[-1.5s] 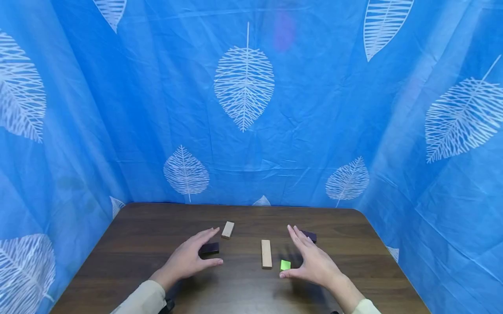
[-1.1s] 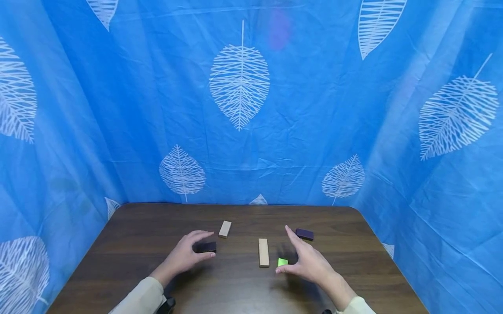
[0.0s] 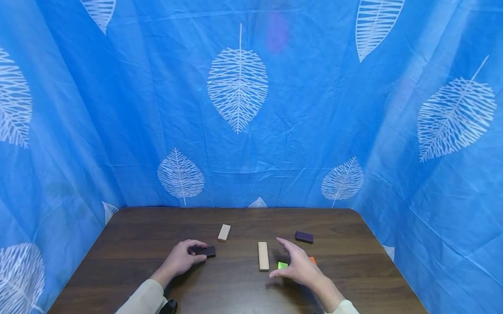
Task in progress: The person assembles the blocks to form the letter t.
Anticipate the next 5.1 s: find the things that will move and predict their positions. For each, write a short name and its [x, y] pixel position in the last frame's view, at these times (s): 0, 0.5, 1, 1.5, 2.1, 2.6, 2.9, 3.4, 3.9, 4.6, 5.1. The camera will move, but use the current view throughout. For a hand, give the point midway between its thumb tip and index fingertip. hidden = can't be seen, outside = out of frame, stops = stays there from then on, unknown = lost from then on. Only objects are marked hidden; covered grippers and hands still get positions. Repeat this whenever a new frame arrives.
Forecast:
long light wooden block: [263, 256] [263, 256] [263, 256] [263, 256] [263, 256] [264, 256] [263, 256] [262, 255] [256, 256] [246, 271] [244, 276]
right hand: [275, 257] [272, 258] [270, 258] [268, 257] [265, 257] [265, 259] [265, 259] [263, 258] [258, 259] [247, 273] [244, 279]

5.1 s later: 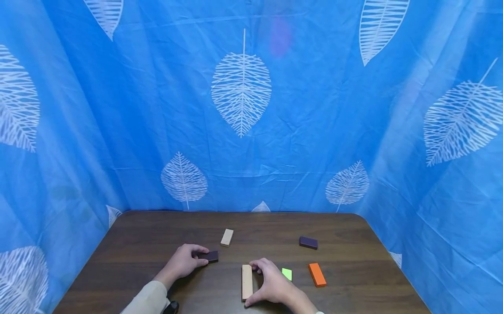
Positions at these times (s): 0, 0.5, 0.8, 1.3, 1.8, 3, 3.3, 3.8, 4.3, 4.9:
dark brown block: [208, 256] [209, 256] [208, 256] [209, 256] [208, 256] [210, 255] [213, 252] [225, 251] [235, 256] [238, 260]
left hand: [208, 258] [209, 258] [208, 258] [209, 258] [209, 258] [211, 257] [214, 254] [226, 253] [236, 259] [240, 263]

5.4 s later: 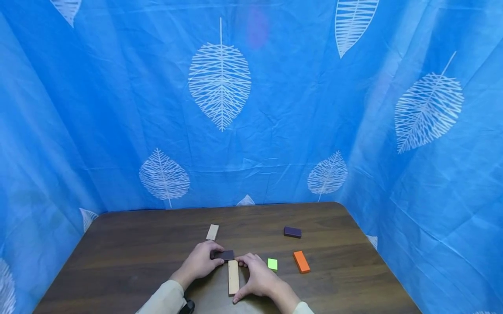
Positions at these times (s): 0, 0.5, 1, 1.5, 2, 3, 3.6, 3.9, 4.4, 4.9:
right hand: [234, 282] [235, 281] [235, 282] [235, 281] [235, 282] [235, 280] [235, 280] [235, 280] [235, 280] [247, 266]

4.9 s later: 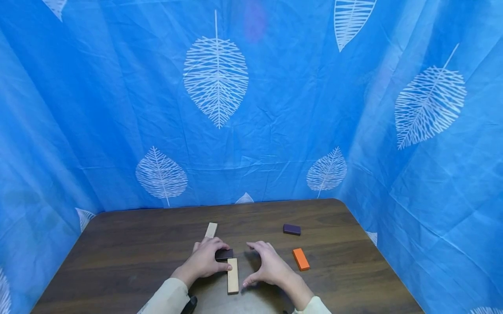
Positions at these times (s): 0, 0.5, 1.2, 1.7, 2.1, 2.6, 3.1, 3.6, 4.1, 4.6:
dark purple block: [292, 229] [292, 229] [292, 229] [292, 229] [292, 229] [292, 229] [291, 229] [290, 230] [289, 223] [272, 226]
right hand: [246, 265] [264, 249] [283, 237] [294, 234] [297, 232] [299, 230] [298, 232] [298, 232] [296, 226] [278, 229]

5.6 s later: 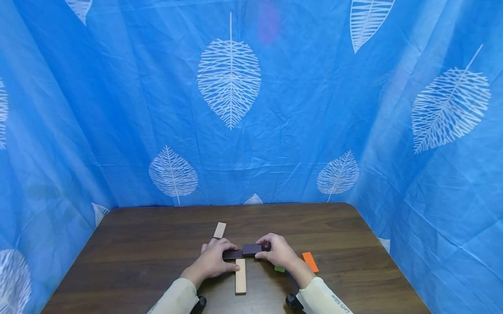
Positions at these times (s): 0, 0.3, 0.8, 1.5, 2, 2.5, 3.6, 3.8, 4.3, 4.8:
left hand: [241, 261] [241, 260] [241, 261] [241, 261] [241, 260] [241, 260] [241, 261] [241, 260] [238, 251] [221, 230]
right hand: [256, 252] [255, 254] [255, 257] [254, 257] [253, 257] [253, 256] [247, 268] stops

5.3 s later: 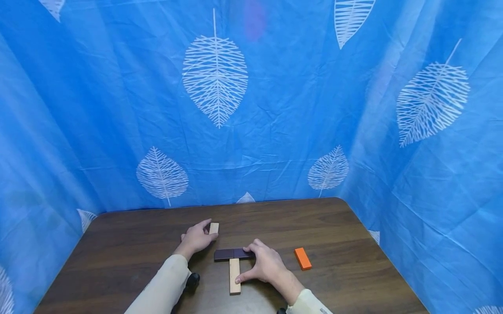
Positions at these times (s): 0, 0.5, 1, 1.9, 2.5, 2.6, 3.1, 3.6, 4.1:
short light wooden block: [214, 229] [215, 231] [215, 230] [231, 237] stops
left hand: [214, 228] [215, 232] [214, 234] [231, 239] [232, 241] [233, 241] [233, 241] [233, 242] [235, 246]

